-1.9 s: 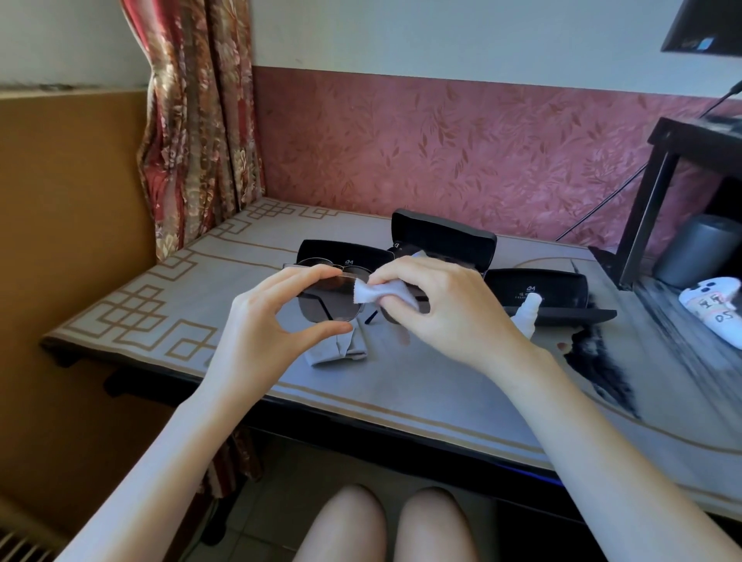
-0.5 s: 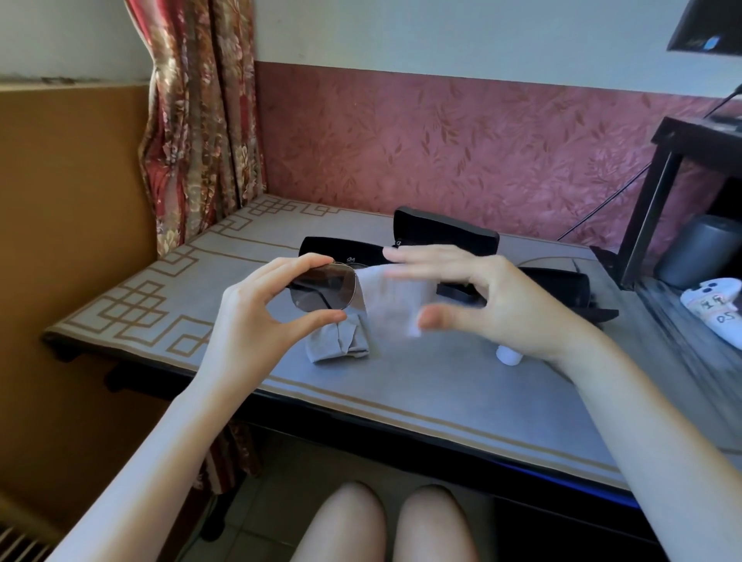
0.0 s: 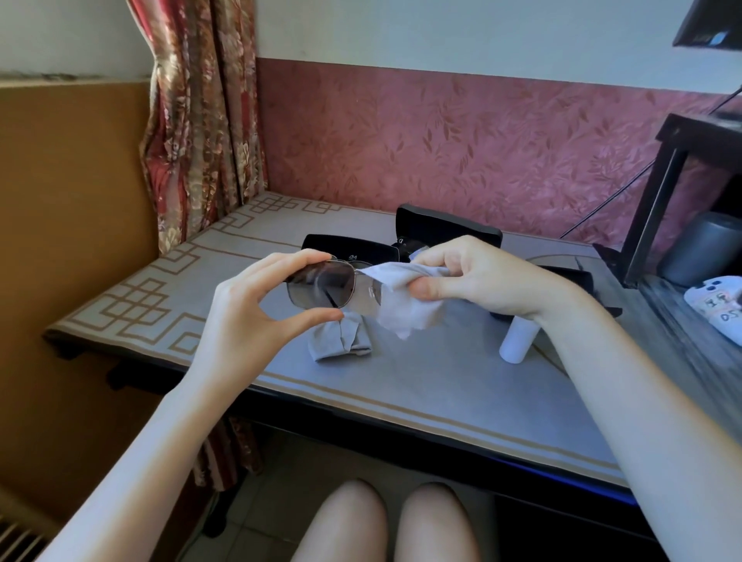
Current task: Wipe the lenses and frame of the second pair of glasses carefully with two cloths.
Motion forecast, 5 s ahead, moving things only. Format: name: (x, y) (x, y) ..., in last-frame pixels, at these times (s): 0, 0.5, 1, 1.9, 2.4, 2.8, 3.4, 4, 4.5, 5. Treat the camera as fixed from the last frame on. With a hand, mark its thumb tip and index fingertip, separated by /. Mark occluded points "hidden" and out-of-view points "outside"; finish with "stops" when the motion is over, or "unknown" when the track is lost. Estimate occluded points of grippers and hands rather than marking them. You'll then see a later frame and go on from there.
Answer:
metal-framed tinted sunglasses: (357, 284) (359, 283) (362, 281) (369, 290) (365, 290) (372, 287) stops
pale lavender cleaning cloth: (406, 297) (405, 289) (422, 296) (411, 307) (405, 313) (408, 307) (432, 322) (418, 306) (412, 310) (420, 294)
left hand: (344, 314)/(333, 256) (348, 312)/(336, 254) (348, 312)/(334, 252) (358, 326)/(347, 264) (358, 327)/(350, 263) (361, 321)/(352, 256) (363, 329)/(356, 265) (364, 322)/(355, 259) (371, 322)/(360, 260) (369, 318)/(357, 255)
right hand: (402, 291)/(404, 301) (388, 273)/(438, 293) (420, 305)/(401, 281) (397, 296)/(405, 319) (389, 312)/(398, 323) (383, 321)/(392, 307) (409, 330)/(410, 321) (400, 275)/(386, 297) (387, 303)/(418, 311) (404, 270)/(409, 296)

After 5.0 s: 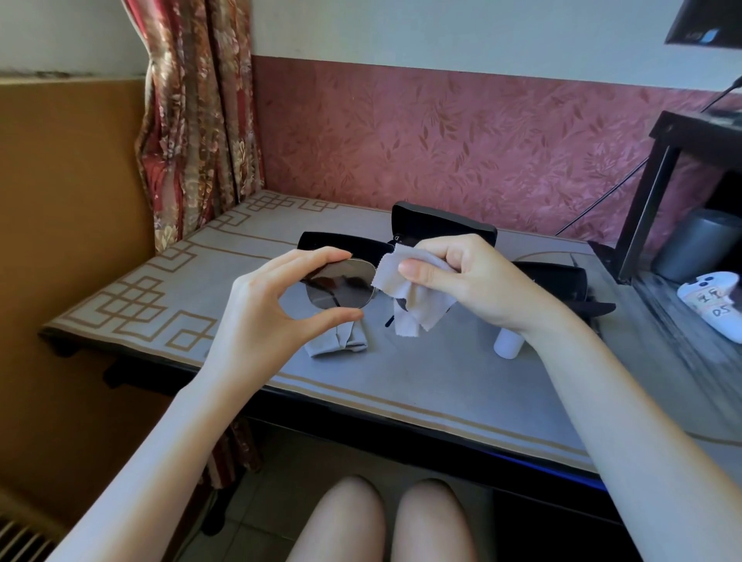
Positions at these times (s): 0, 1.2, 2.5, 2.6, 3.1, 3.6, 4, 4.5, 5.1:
metal-framed tinted sunglasses: (371, 283) (364, 272) (353, 266) (355, 268) (372, 278) (377, 283) (376, 281) (366, 274) (364, 272)
pale lavender cleaning cloth: (414, 290) (401, 271) (415, 277) (410, 280) (408, 292) (414, 303) (418, 302) (424, 290) (436, 289)
left hand: (363, 313)/(350, 251) (361, 302)/(343, 249) (342, 296)/(317, 244) (346, 297)/(318, 244) (370, 314)/(348, 253) (373, 319)/(350, 259) (362, 312)/(346, 256) (347, 308)/(328, 250) (345, 308)/(329, 244)
right hand: (398, 265)/(403, 291) (385, 254)/(390, 272) (402, 269)/(396, 268) (402, 282)/(397, 277) (390, 296)/(398, 294) (396, 313)/(398, 306) (407, 315)/(393, 300) (412, 298)/(427, 298) (423, 284)/(426, 290)

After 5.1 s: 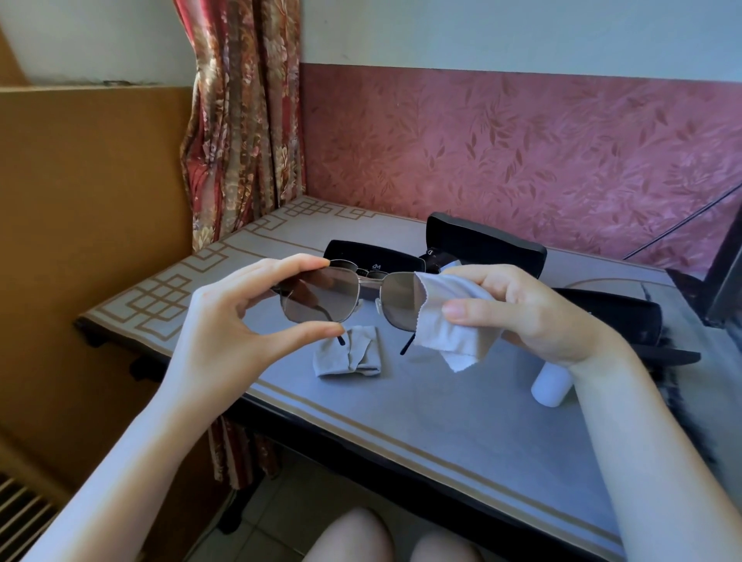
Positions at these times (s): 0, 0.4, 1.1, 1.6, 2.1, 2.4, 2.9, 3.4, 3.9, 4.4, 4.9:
metal-framed tinted sunglasses: (369, 292) (389, 303) (391, 312) (395, 306) (371, 294) (358, 286) (366, 289) (376, 301) (381, 296) (378, 302) (381, 303)
pale lavender cleaning cloth: (453, 320) (454, 338) (441, 334) (442, 329) (449, 308) (442, 290) (445, 303) (433, 315) (431, 300) (428, 298) (437, 306)
left hand: (341, 333)/(331, 257) (365, 343)/(355, 271) (379, 351)/(373, 275) (376, 346)/(368, 270) (346, 336)/(333, 264) (343, 330)/(316, 256) (349, 333)/(325, 265) (357, 348)/(335, 276) (365, 351)/(338, 281) stops
right hand: (439, 311)/(439, 321) (425, 343)/(430, 345) (413, 302)/(445, 349) (419, 286)/(437, 340) (433, 272)/(437, 313) (436, 247)/(438, 287) (460, 252)/(435, 301) (438, 289)/(412, 286) (443, 274)/(427, 279) (438, 276)/(419, 276) (456, 280)/(424, 288)

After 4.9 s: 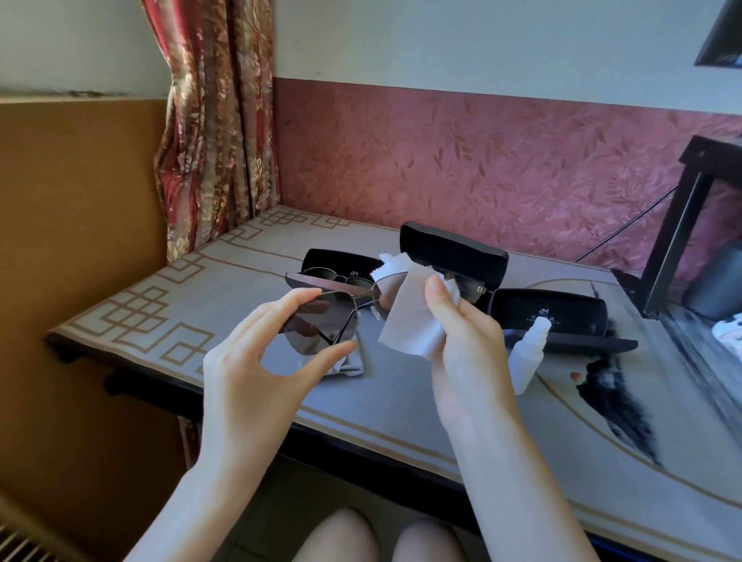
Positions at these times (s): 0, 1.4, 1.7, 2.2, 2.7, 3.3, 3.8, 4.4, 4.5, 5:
metal-framed tinted sunglasses: (364, 306) (364, 316) (367, 319) (373, 320) (367, 312) (370, 319) (382, 299) (385, 325) (380, 322) (364, 304)
pale lavender cleaning cloth: (414, 307) (398, 305) (405, 323) (407, 315) (432, 317) (411, 335) (434, 314) (401, 293) (400, 298) (421, 350)
left hand: (353, 350)/(323, 289) (360, 360)/(324, 307) (359, 361)/(324, 310) (363, 364)/(332, 312) (357, 359)/(319, 310) (365, 363)/(326, 311) (359, 289)/(374, 287) (373, 316)/(384, 320) (367, 314)/(377, 313) (350, 300)/(367, 302)
right hand: (429, 283)/(402, 292) (394, 275)/(384, 280) (381, 301)/(380, 300) (390, 292)/(389, 285) (428, 289)/(419, 281) (389, 316)/(391, 312) (411, 284)/(409, 297) (375, 302)/(375, 298) (379, 295)/(373, 297) (436, 310)/(391, 333)

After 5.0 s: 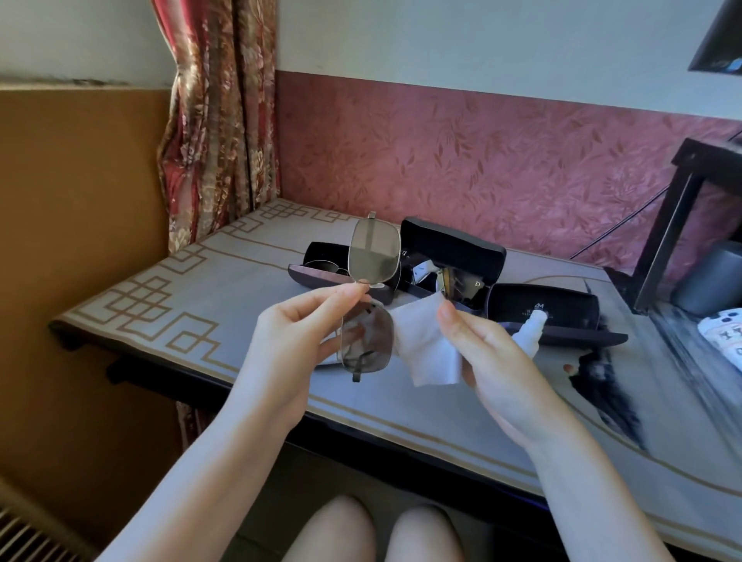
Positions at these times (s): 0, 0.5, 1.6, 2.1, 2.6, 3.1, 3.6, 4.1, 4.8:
metal-framed tinted sunglasses: (371, 294) (371, 305) (370, 310) (373, 311) (369, 309) (370, 311) (374, 325) (370, 317) (380, 305)
pale lavender cleaning cloth: (424, 338) (414, 349) (411, 357) (405, 363) (428, 357) (426, 368) (415, 372) (406, 363) (389, 367)
left hand: (358, 290)/(373, 292) (354, 304)/(374, 306) (353, 309)/(368, 306) (357, 309)/(369, 307) (351, 309)/(365, 307) (354, 313)/(375, 305) (358, 328)/(373, 321) (358, 321)/(365, 317) (373, 323)/(385, 317)
right hand: (441, 300)/(395, 323) (415, 318)/(378, 331) (429, 331)/(410, 339) (410, 320)/(401, 341) (437, 326)/(419, 327) (394, 310)/(381, 330) (387, 317)/(360, 324) (402, 329)/(395, 333) (374, 350)/(364, 364)

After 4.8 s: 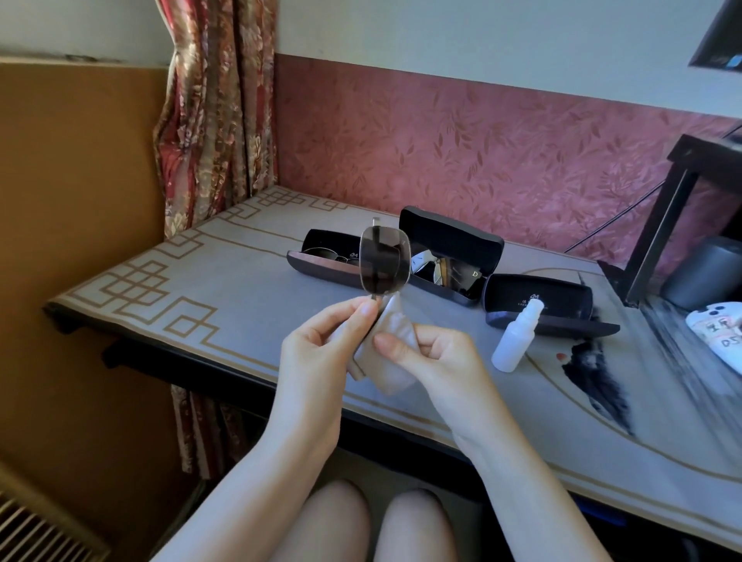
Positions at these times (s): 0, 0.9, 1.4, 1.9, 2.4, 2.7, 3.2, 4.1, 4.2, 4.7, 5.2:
metal-framed tinted sunglasses: (383, 290) (398, 283) (394, 282) (395, 287) (384, 298) (388, 294) (378, 302) (390, 293) (385, 294) (384, 290) (387, 297)
pale lavender cleaning cloth: (390, 351) (394, 339) (393, 336) (386, 345) (381, 343) (386, 343) (384, 351) (385, 343) (384, 344) (388, 345) (389, 351)
left hand: (375, 307)/(387, 302) (376, 306)/(402, 302) (383, 313)/(403, 298) (356, 308)/(361, 286) (366, 322)/(382, 307) (362, 309)/(395, 327) (382, 320)/(393, 326) (361, 312)/(394, 317) (363, 310)/(393, 316) (370, 307)/(392, 313) (379, 313)/(405, 313)
right hand: (375, 334)/(365, 348) (391, 317)/(369, 327) (393, 299)/(377, 334) (383, 328)/(367, 331) (381, 318)/(370, 343) (388, 324)/(376, 354) (381, 318)/(357, 358) (383, 326)/(367, 336) (388, 321)/(363, 343) (381, 325)/(365, 346) (384, 327)/(368, 339)

